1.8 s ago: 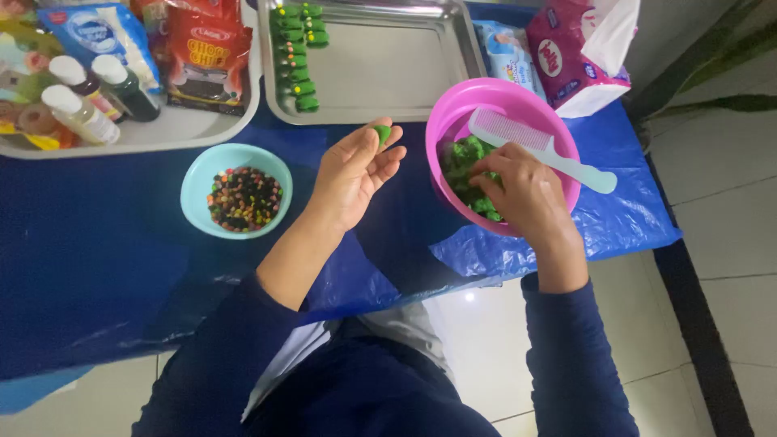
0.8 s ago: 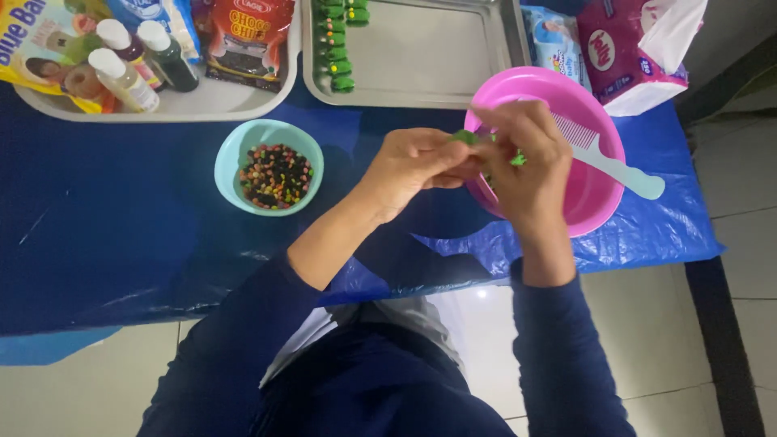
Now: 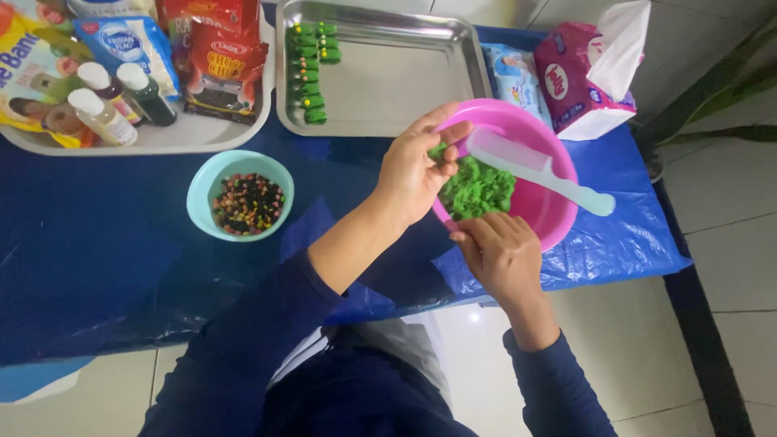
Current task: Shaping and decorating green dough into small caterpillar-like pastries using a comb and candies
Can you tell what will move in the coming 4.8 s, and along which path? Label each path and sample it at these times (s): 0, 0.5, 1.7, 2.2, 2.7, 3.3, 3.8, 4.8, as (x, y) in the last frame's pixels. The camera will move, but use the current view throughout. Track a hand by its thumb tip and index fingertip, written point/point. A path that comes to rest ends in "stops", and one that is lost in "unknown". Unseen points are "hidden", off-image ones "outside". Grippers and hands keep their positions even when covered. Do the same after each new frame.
small green dough piece: (437, 151) hidden hidden hidden (477, 122) hidden hidden hidden
left hand: (441, 133)/(452, 106) (508, 112)/(550, 99) (455, 98)/(526, 56) (455, 48)/(526, 39) (451, 56)/(525, 62) (448, 47)/(546, 38) (427, 71)/(481, 22) (459, 82)/(527, 47)
right hand: (451, 236)/(461, 234) (566, 160)/(554, 57) (485, 55)/outside (497, 126)/(504, 8) (582, 65)/outside (555, 67)/outside (495, 40)/outside (591, 19)/outside

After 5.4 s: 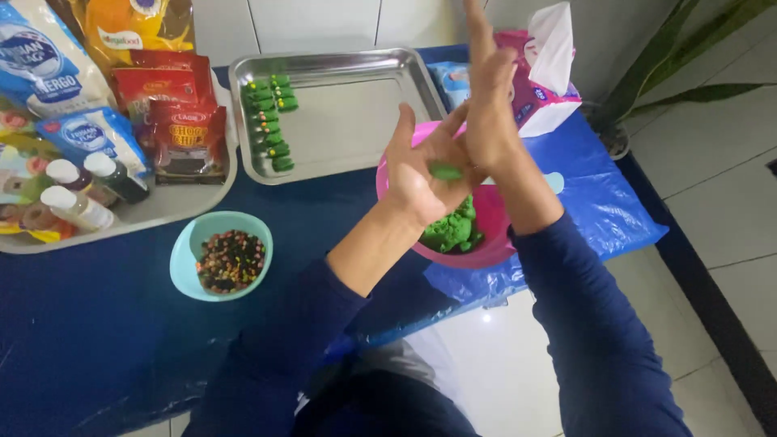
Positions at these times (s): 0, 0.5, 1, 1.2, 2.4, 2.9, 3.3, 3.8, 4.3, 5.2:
small green dough piece: (446, 172) (439, 171) (434, 170) (420, 156) hidden (436, 157) (438, 157) (439, 156) (441, 156) hidden
left hand: (403, 107)/(480, 102) (428, 102)/(486, 111) (428, 109)/(466, 98) (421, 97)/(444, 78) (419, 97)/(461, 78) (413, 95)/(466, 83) (449, 107)/(480, 79) (408, 108)/(474, 93) (419, 106)/(464, 100) (404, 107)/(474, 88)
right hand: (495, 76)/(465, 5) (451, 133)/(410, 54) (433, 125)/(445, 25) (519, 104)/(501, 68) (440, 125)/(441, 28) (621, 118)/(573, 9) (516, 132)/(476, 36) (458, 123)/(446, 33) (541, 110)/(493, 17) (475, 102)/(447, 20)

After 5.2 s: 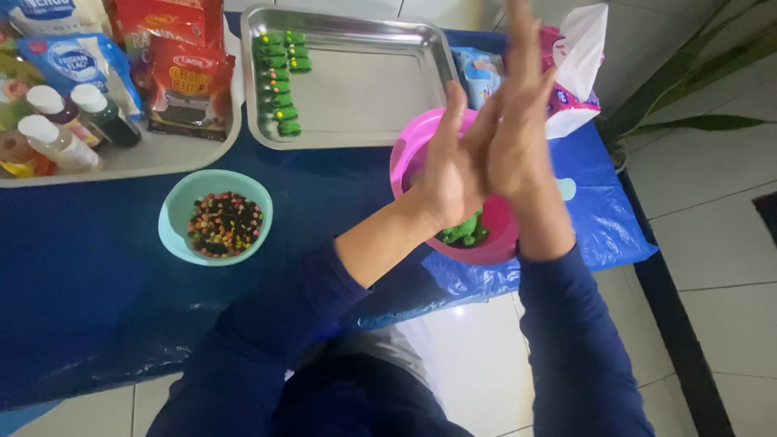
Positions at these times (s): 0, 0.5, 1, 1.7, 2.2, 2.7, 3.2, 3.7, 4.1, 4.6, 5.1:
pale blue plastic comb: (563, 188) (563, 188) (563, 188) (489, 163) (497, 191) (459, 213) (429, 209) (422, 205) (418, 211) (381, 217) (407, 238)
left hand: (448, 85)/(522, 77) (426, 78)/(497, 70) (487, 74)/(466, 28) (477, 125)/(477, 91) (394, 141)/(420, 120) (369, 157)/(424, 148) (346, 163)/(417, 156) (337, 161)/(408, 150) (354, 175)/(441, 144) (343, 189)/(409, 157) (342, 195)/(403, 157)
right hand: (545, 91)/outside (511, 91)/(479, 19) (533, 146)/(482, 92) (479, 149)/(502, 152) (496, 157)/(495, 172) (435, 164)/(428, 171) (422, 196)/(418, 179) (421, 201)/(430, 180) (404, 162)/(410, 83) (371, 191)/(383, 96) (380, 164)/(380, 93)

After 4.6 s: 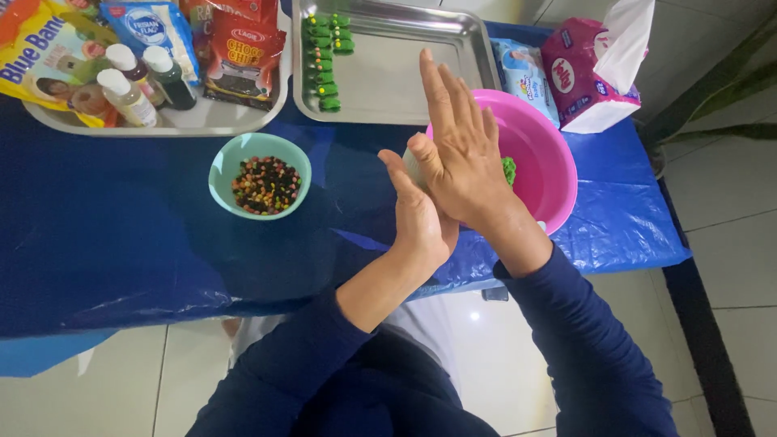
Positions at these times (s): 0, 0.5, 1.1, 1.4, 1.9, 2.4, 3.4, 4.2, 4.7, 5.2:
small green dough piece: hidden hidden (442, 165) (447, 165) (457, 161) (481, 155) (556, 158) (401, 204) (282, 197) (220, 154)
pale blue plastic comb: (419, 170) (443, 193) (465, 191) (454, 188) (457, 188) (469, 186) (511, 143) (528, 162) stops
left hand: (380, 152)/(446, 126) (380, 157)/(439, 128) (376, 151)/(430, 133) (387, 147)/(442, 133) (392, 146)/(449, 131) (403, 138)/(463, 133) (489, 105)/(471, 111) (392, 148)/(441, 130) (260, 143)/(310, 120) (207, 102)/(246, 81)
right hand: (411, 143)/(428, 59) (422, 118)/(425, 57) (446, 144)/(451, 122) (448, 173)/(446, 159) (467, 164)/(463, 152) (473, 171)/(476, 145) (549, 163)/(553, 157) (402, 201)/(401, 183) (301, 204)/(287, 182) (234, 153)/(209, 137)

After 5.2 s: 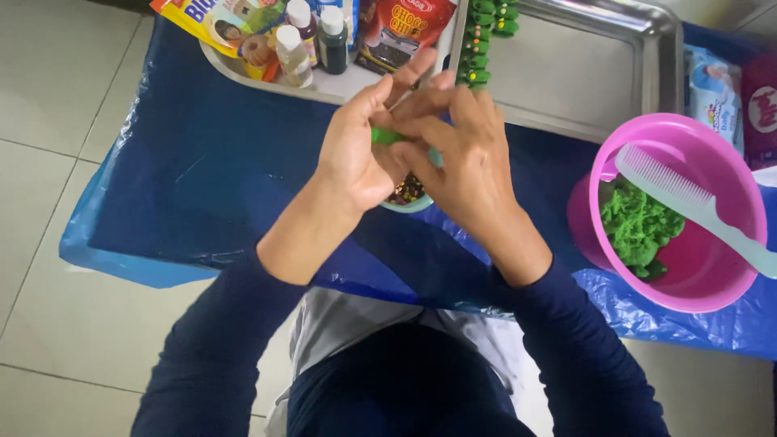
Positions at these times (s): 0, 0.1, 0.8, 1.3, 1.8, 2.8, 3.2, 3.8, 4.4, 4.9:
small green dough piece: (386, 135) (382, 125) (337, 115) (338, 117) (344, 119) (353, 123) (345, 127) (333, 114) stops
small pinkish-brown candy: hidden hidden hidden hidden (372, 137) hidden hidden (326, 109) stops
left hand: (387, 76)/(430, 59) (383, 71)/(422, 48) (331, 59)/(375, 48) (333, 62)/(375, 51) (331, 59)/(381, 51) (334, 61)/(391, 59) (335, 66)/(390, 63) (306, 56)/(360, 39) stops
right hand: (401, 137)/(388, 117) (396, 131)/(386, 114) (388, 158)/(395, 147) (380, 158)/(393, 154) (375, 130)/(380, 126) (352, 121)/(342, 107) (351, 118)/(338, 103) (385, 155)/(377, 153) (385, 156)/(384, 154) (382, 147)/(385, 150)

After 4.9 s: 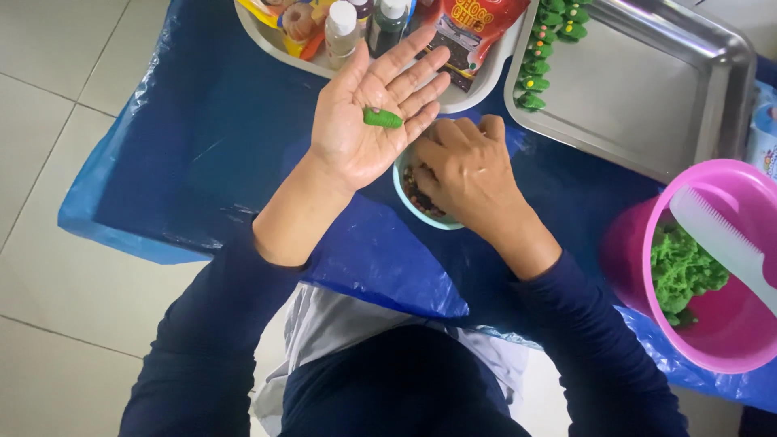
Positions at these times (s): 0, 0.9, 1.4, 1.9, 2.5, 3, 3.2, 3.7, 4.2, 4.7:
small green dough piece: (382, 118) (389, 129) (404, 135) (399, 132) (386, 122) (390, 127) (390, 128) (400, 135) (393, 140) (401, 139)
small pinkish-brown candy: (374, 109) (390, 124) (398, 129) (393, 127) (379, 116) (384, 121) (384, 122) (394, 129) hidden hidden
small round candy: hidden hidden hidden hidden hidden hidden hidden (433, 153) (396, 150) hidden
left hand: (364, 46)/(427, 34) (379, 59)/(443, 43) (391, 65)/(453, 55) (383, 63)/(444, 53) (365, 52)/(429, 35) (369, 57)/(437, 39) (370, 57)/(438, 39) (382, 64)/(446, 50) (385, 69)/(451, 56) (388, 70)/(455, 57)
right hand: (426, 155)/(429, 160) (407, 147)/(407, 145) (470, 173)/(466, 172) (504, 160)/(489, 163) (451, 147)/(439, 145) (447, 147)/(452, 165) (445, 147)/(454, 163) (436, 150)/(441, 146) (407, 152)/(405, 149) (406, 150)/(405, 127)

